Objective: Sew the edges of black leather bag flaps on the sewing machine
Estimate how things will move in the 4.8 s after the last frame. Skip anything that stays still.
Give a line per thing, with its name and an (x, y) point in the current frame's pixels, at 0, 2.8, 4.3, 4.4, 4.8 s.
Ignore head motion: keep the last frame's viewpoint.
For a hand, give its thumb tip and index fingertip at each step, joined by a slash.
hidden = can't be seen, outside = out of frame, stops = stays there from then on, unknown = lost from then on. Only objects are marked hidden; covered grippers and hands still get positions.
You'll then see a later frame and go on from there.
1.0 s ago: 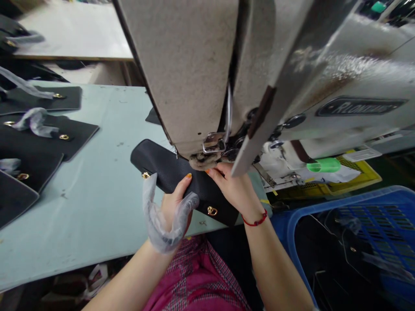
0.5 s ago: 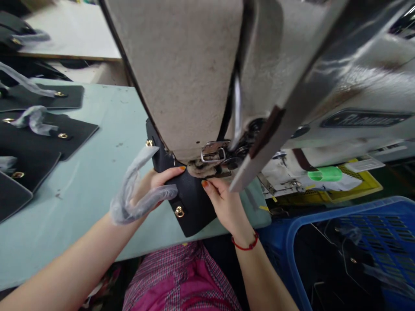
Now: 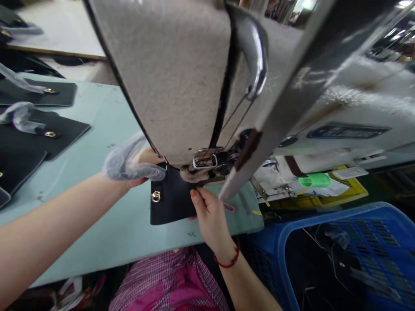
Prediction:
black leather bag flap with gold buckles and plastic-wrapped handle: (174, 180) (165, 176) (147, 197) (146, 198) (141, 195)
left hand: (171, 151)/(170, 146) (183, 181)/(182, 190) (188, 182)/(189, 180) (193, 187)/(195, 186) (139, 241)/(134, 214)
right hand: (193, 192)/(189, 204) (193, 185)/(186, 196) (185, 218)/(180, 223) unknown

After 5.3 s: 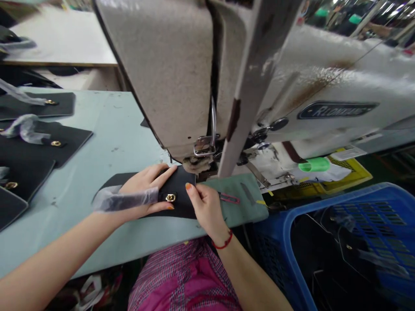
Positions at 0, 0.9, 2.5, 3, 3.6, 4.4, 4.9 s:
black leather bag flap with gold buckles and plastic-wrapped handle: (148, 193) (141, 200) (141, 186) (130, 189) (124, 189) (122, 198) (165, 236)
left hand: (174, 204)/(175, 167) (177, 195)/(172, 169) unknown
right hand: (188, 185)/(197, 202) (203, 205)/(204, 218) (193, 174)/(190, 190) (193, 171)/(186, 185) (194, 203)/(189, 214) (193, 210)/(188, 220) (205, 194)/(198, 198)

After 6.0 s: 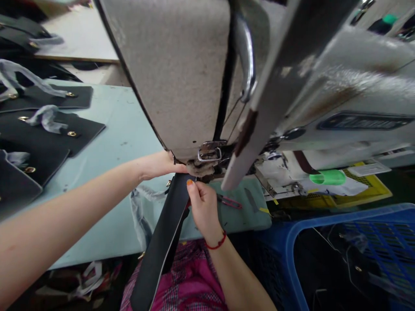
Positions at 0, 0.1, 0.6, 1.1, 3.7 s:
black leather bag flap with gold buckles and plastic-wrapped handle: (165, 235) (164, 237) (167, 244) (206, 246) (147, 247)
right hand: (190, 182)/(194, 201) (190, 182)/(194, 201) (190, 183)/(197, 200) (197, 181)/(206, 197) (153, 238)/(160, 229)

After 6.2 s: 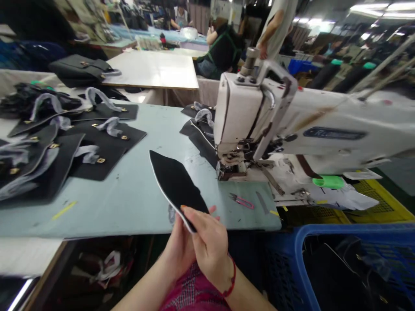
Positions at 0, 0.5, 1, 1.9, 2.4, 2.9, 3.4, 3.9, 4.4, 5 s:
black leather bag flap with gold buckles and plastic-wrapped handle: (180, 190) (182, 203) (178, 205) (157, 233) (221, 304) (172, 293) (190, 276) (188, 263) (186, 262) (185, 257)
left hand: (186, 213)/(209, 209) (185, 234)/(181, 208) (193, 228)/(203, 223) (142, 259)/(150, 265) unknown
right hand: (188, 225)/(179, 207) (149, 238)/(146, 222) (163, 251)/(155, 236) (141, 264)/(156, 260) (288, 220)/(273, 226) (207, 234)/(201, 234) (218, 242)/(209, 239) (219, 260)/(207, 250) (209, 254)/(199, 241) (198, 253)/(189, 241)

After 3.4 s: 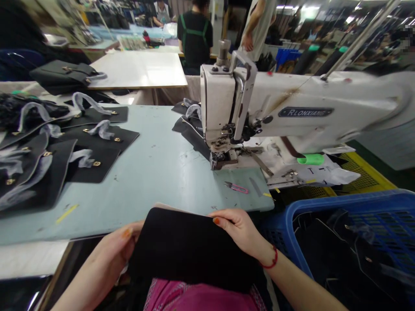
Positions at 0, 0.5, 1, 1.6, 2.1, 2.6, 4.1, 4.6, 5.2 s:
black leather bag flap with gold buckles and plastic-wrapped handle: (191, 249) (189, 238) (186, 237) (185, 233) (187, 228) (189, 227) (182, 224) (180, 213) (179, 205)
left hand: (141, 229)/(151, 229) (162, 233)/(159, 233) (163, 233)/(161, 234) (169, 235)/(169, 232) (168, 232)/(169, 231) (174, 234)/(177, 232) (171, 225)/(174, 238) unknown
right hand: (213, 219)/(206, 218) (215, 231)/(204, 226) (205, 227)/(197, 220) (196, 226)/(187, 219) (200, 222)/(193, 219) (194, 221)/(183, 218) (185, 213)/(186, 223) (209, 197)/(205, 191) (192, 223)/(193, 235)

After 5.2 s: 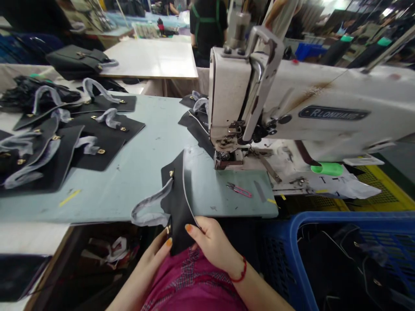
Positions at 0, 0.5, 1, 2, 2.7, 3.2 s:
black leather bag flap with gold buckles and plastic-wrapped handle: (177, 203) (198, 147) (202, 148) (199, 150) (197, 146) (196, 145)
left hand: (167, 237)/(171, 227) (201, 161)/(203, 164) (207, 150)/(207, 153) (208, 160)/(208, 161) (207, 154)/(206, 156) (206, 155)/(204, 158)
right hand: (188, 226)/(188, 237) (211, 174)/(208, 187) (217, 160)/(210, 173) (214, 161)/(210, 176) (213, 159)/(204, 171) (212, 158)/(204, 171)

